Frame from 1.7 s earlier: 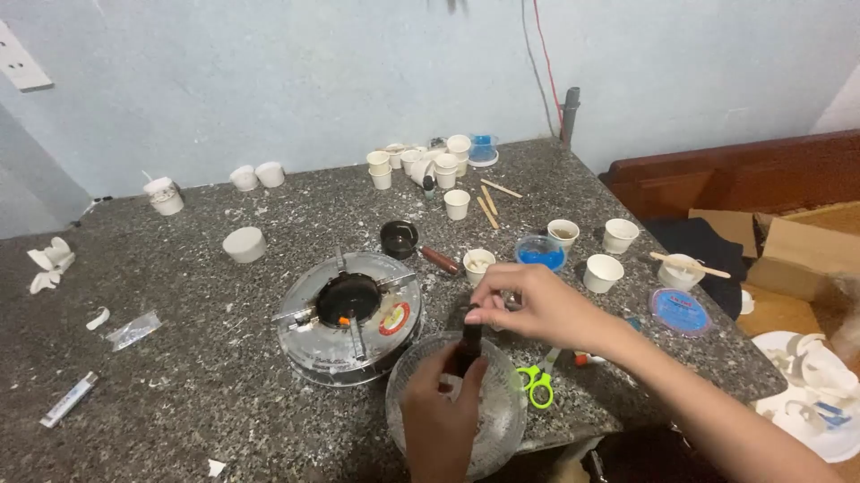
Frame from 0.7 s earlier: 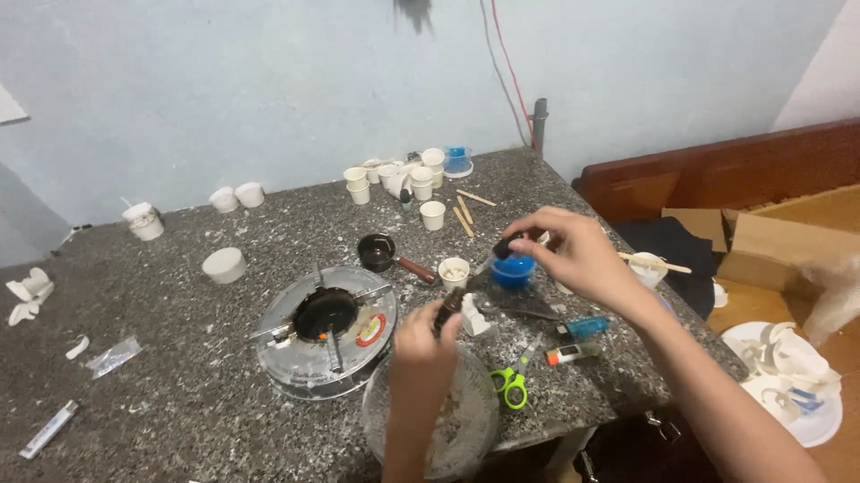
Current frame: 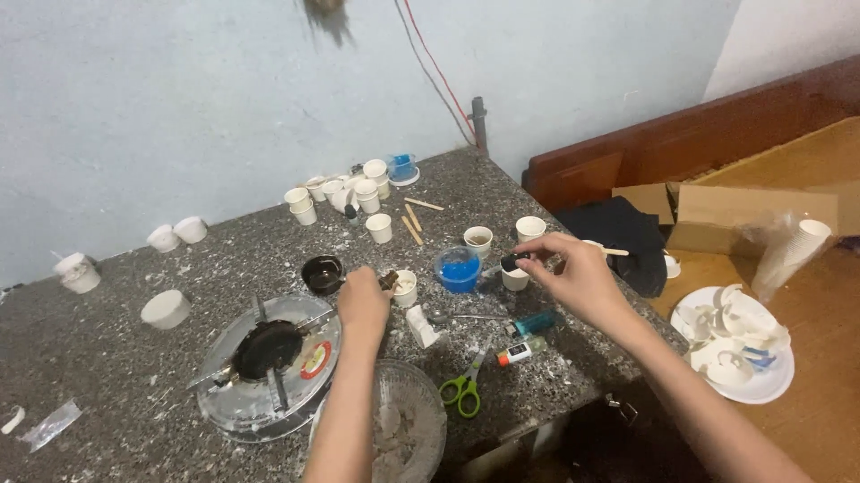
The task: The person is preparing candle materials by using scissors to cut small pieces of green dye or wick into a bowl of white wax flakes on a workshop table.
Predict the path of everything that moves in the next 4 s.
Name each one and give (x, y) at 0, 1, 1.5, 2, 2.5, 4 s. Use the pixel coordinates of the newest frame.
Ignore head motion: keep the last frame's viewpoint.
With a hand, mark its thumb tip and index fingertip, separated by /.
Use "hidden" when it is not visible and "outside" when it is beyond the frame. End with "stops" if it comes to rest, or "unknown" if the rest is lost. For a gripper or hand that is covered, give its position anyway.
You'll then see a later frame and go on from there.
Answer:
small dark glass bottle: (386, 282) (381, 282) (387, 291) (389, 287) (413, 284) (420, 282)
black dropper cap: (509, 263) (497, 271) (492, 272) (491, 274) (457, 245) (407, 267)
left hand: (390, 295)/(375, 293) (387, 299)/(375, 298) (390, 307)/(376, 300) (398, 306)/(379, 301) (432, 303)/(414, 287) (410, 304)/(386, 283)
right hand: (521, 269)/(513, 252) (509, 278)/(503, 262) (504, 281)/(498, 264) (502, 283)/(495, 266) (469, 244)/(463, 231) (403, 309)/(414, 297)

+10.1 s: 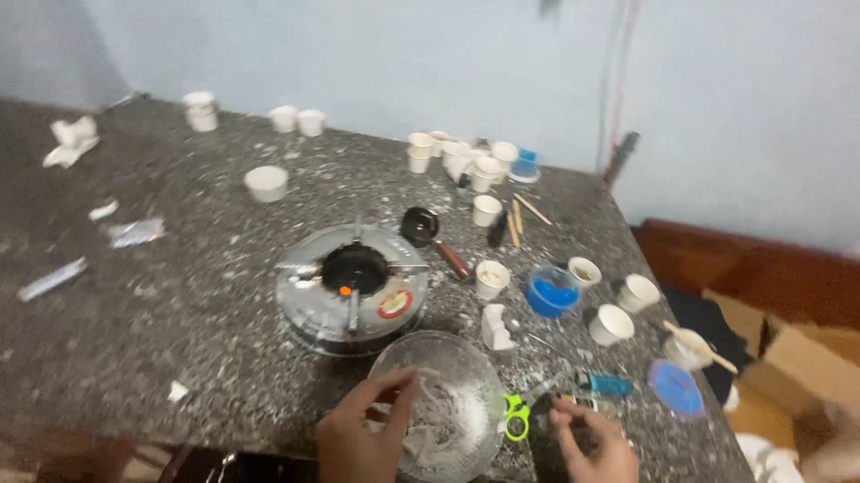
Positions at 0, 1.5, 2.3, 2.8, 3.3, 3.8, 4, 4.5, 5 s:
green-handled scissors: (517, 412) (530, 417) (513, 397) (462, 413) (472, 440) (465, 459) (442, 431) (455, 448) (476, 459)
white wick with wax piece: (425, 377) (408, 397) (430, 386) (416, 367) (411, 386) (389, 392) (400, 377) (412, 389) (412, 398)
left hand: (412, 386)/(413, 373) (396, 397)/(400, 382) (424, 391)/(419, 371) (406, 368)/(406, 358) (404, 381)/(408, 370) (379, 397)/(389, 382) (389, 387)/(401, 375) (399, 395)/(412, 383) (402, 407)/(407, 393)
right hand: (556, 413)/(557, 408) (524, 426)/(542, 411) (516, 424)/(511, 387) (462, 435)/(466, 394) (474, 446)/(473, 411) (462, 470)/(461, 454) (441, 449)/(441, 430) (453, 465)/(452, 425) (465, 468)/(463, 445)

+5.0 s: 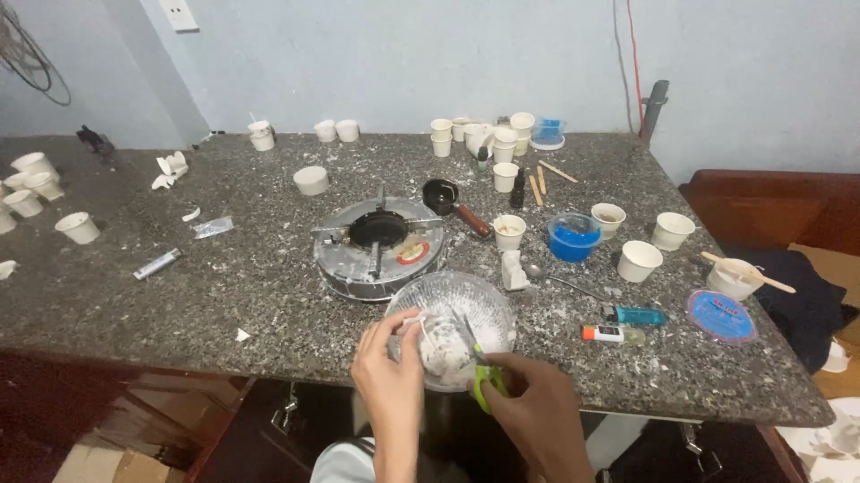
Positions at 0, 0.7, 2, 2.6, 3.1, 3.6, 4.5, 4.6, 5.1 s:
green-handled scissors: (484, 370) (470, 400) (453, 396) (481, 365) (498, 371) (505, 330) (515, 306) (495, 300) (494, 286)
white wick with wax piece: (422, 321) (421, 343) (410, 350) (398, 322) (408, 296) (391, 269) (423, 291) (429, 296) (426, 300)
left hand: (414, 329)/(417, 317) (413, 349)/(419, 338) (399, 349)/(405, 342) (392, 330)/(394, 317) (399, 299)/(400, 286) (380, 269)/(384, 256) (414, 295)/(428, 286) (427, 300)/(436, 291) (414, 305)/(419, 292)
right hand: (476, 382)/(477, 366) (460, 415)/(469, 395) (443, 414)/(458, 398) (468, 379)/(481, 364) (499, 399)/(500, 360) (508, 351)/(505, 322) (518, 311)/(515, 292) (516, 300)/(502, 291) (496, 282)/(499, 292)

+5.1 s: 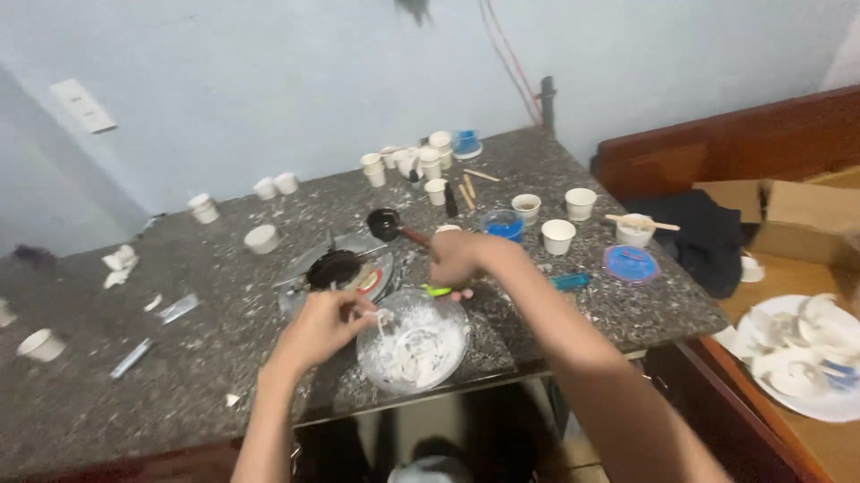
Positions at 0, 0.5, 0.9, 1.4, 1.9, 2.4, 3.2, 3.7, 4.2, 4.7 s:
green-handled scissors: (435, 291) (411, 296) (401, 291) (438, 271) (418, 288) (423, 300) (429, 306) (441, 328) stops
white wick with wax piece: (382, 319) (391, 345) (375, 332) (378, 287) (374, 271) (382, 273) (400, 296) (399, 318) stops
left hand: (371, 326)/(374, 314) (384, 347)/(381, 339) (371, 340)/(368, 325) (380, 297)/(377, 283) (370, 280)/(376, 263) (380, 281)/(383, 268) (395, 302)/(391, 295) (397, 317)/(396, 317) (395, 322)/(394, 318) (398, 325)/(393, 319)
right hand: (436, 288)/(442, 295) (419, 311)/(427, 306) (406, 313)/(421, 305) (444, 264)/(442, 257) (429, 298)/(421, 285) (412, 310)/(417, 292) (429, 314)/(430, 304) (444, 338)/(434, 323) (448, 337)/(448, 327) (447, 332)/(442, 322)

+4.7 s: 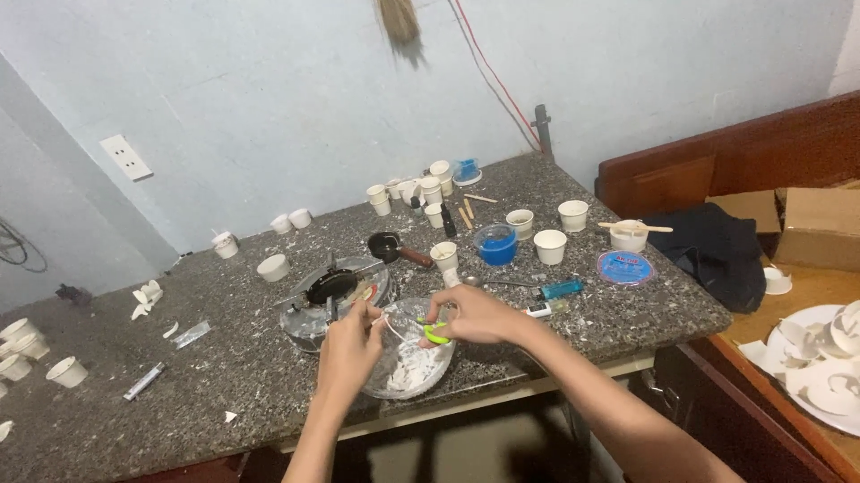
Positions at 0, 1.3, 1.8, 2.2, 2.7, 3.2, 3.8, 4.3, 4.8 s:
green-handled scissors: (431, 330) (431, 335) (421, 333) (418, 339) (428, 336) (421, 343) (433, 349) stops
white wick with wax piece: (390, 323) (386, 330) (376, 334) (382, 334) (386, 331) (387, 329) (391, 330) (399, 332) (398, 333)
right hand: (431, 334)/(429, 327) (435, 338)/(429, 329) (425, 342)/(422, 332) (417, 351)/(421, 334) (427, 347)/(429, 333) (418, 350)/(423, 331) (432, 361)/(435, 339) stops

